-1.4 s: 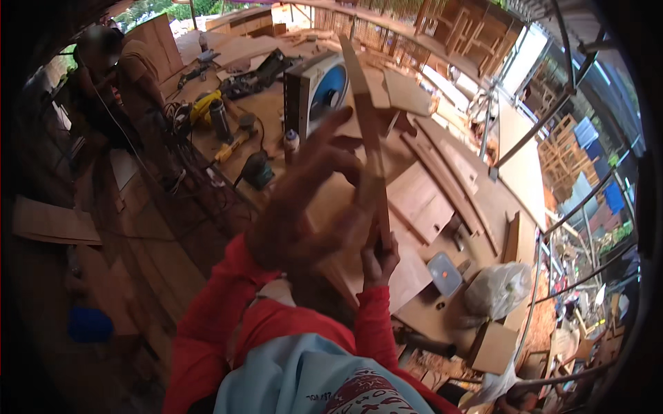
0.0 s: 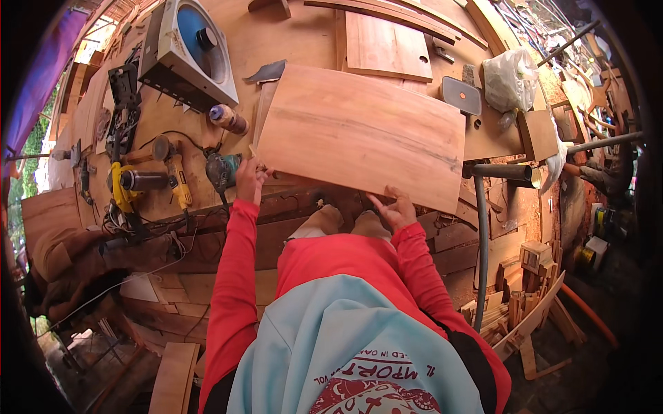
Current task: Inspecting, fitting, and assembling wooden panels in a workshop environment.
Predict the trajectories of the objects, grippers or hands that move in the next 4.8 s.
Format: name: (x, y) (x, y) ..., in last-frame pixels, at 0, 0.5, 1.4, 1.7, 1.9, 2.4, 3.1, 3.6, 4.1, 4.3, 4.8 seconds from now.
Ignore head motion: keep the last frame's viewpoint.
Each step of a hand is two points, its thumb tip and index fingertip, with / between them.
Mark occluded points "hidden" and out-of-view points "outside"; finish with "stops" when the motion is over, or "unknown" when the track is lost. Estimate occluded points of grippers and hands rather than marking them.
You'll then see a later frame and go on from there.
small wooden block: (253, 152) (261, 171) (310, 179) (302, 178) (303, 176) (302, 190) (272, 218) (251, 236) (263, 236) (280, 220) (284, 212)
left hand: (255, 160)/(257, 161) (259, 174)/(261, 177) (313, 188)/(311, 182) (305, 184)/(308, 183) (306, 182)/(306, 185) (305, 199)/(307, 195) (278, 225)/(278, 219) (254, 245)/(256, 240) (264, 237)/(267, 240) (284, 226)/(283, 227) (285, 219)/(291, 215)
right hand: (391, 186)/(389, 184) (380, 192)/(382, 190) (342, 103)/(357, 79) (341, 108)/(355, 80) (342, 105)/(355, 77) (311, 96)/(316, 70) (335, 117)/(336, 99) (357, 140)/(361, 129) (347, 137)/(348, 136) (350, 138)/(347, 123) (351, 207)/(353, 209)

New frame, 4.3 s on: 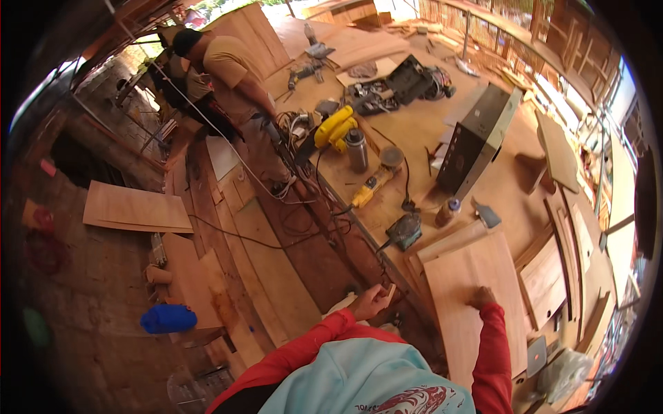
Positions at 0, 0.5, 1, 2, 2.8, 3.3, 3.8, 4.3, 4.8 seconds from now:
left hand: (388, 299)/(385, 298) (396, 298)/(398, 300) (392, 289)/(393, 290) (392, 289)/(400, 293) (405, 279)/(403, 270) (280, 316)/(276, 317) (275, 300)/(274, 300) (298, 199)/(296, 200) (291, 186)/(290, 189)
right hand: (466, 301)/(475, 291) (424, 339)/(423, 341) (431, 359)/(426, 353) (455, 363)/(452, 361) (436, 313)/(419, 315) (422, 258)/(422, 251) (411, 245)/(434, 237) (411, 231)/(429, 218) (354, 248)/(364, 241)

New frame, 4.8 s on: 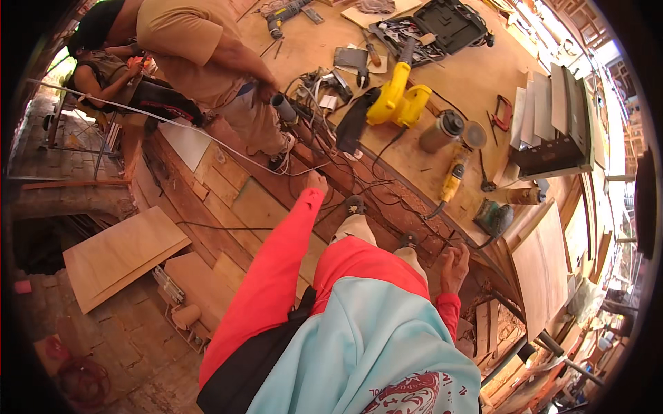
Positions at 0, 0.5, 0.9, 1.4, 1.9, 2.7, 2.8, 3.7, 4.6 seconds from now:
black sander power cord with plug: (456, 243) (442, 239) (436, 260) hidden hidden hidden hidden (447, 269) (464, 341)
grey plug with white cable: hidden hidden hidden (305, 81) (300, 84) (267, 85) (263, 95) hidden hidden
left hand: (320, 175)/(318, 178) (309, 151)/(307, 155) (329, 141)/(328, 145) (315, 111)/(314, 115) (299, 83)/(294, 80) (259, 89)/(255, 89) (253, 102)/(251, 103) (393, 125)/(391, 125) (400, 95)/(380, 76)
right hand: (453, 252)/(460, 243) (430, 254)/(434, 246) (425, 281)/(429, 278) (399, 293)/(402, 291) (384, 302)/(385, 300) (395, 290)/(396, 288) (400, 280)/(402, 278) (470, 280)/(463, 271) (470, 343)/(478, 336)

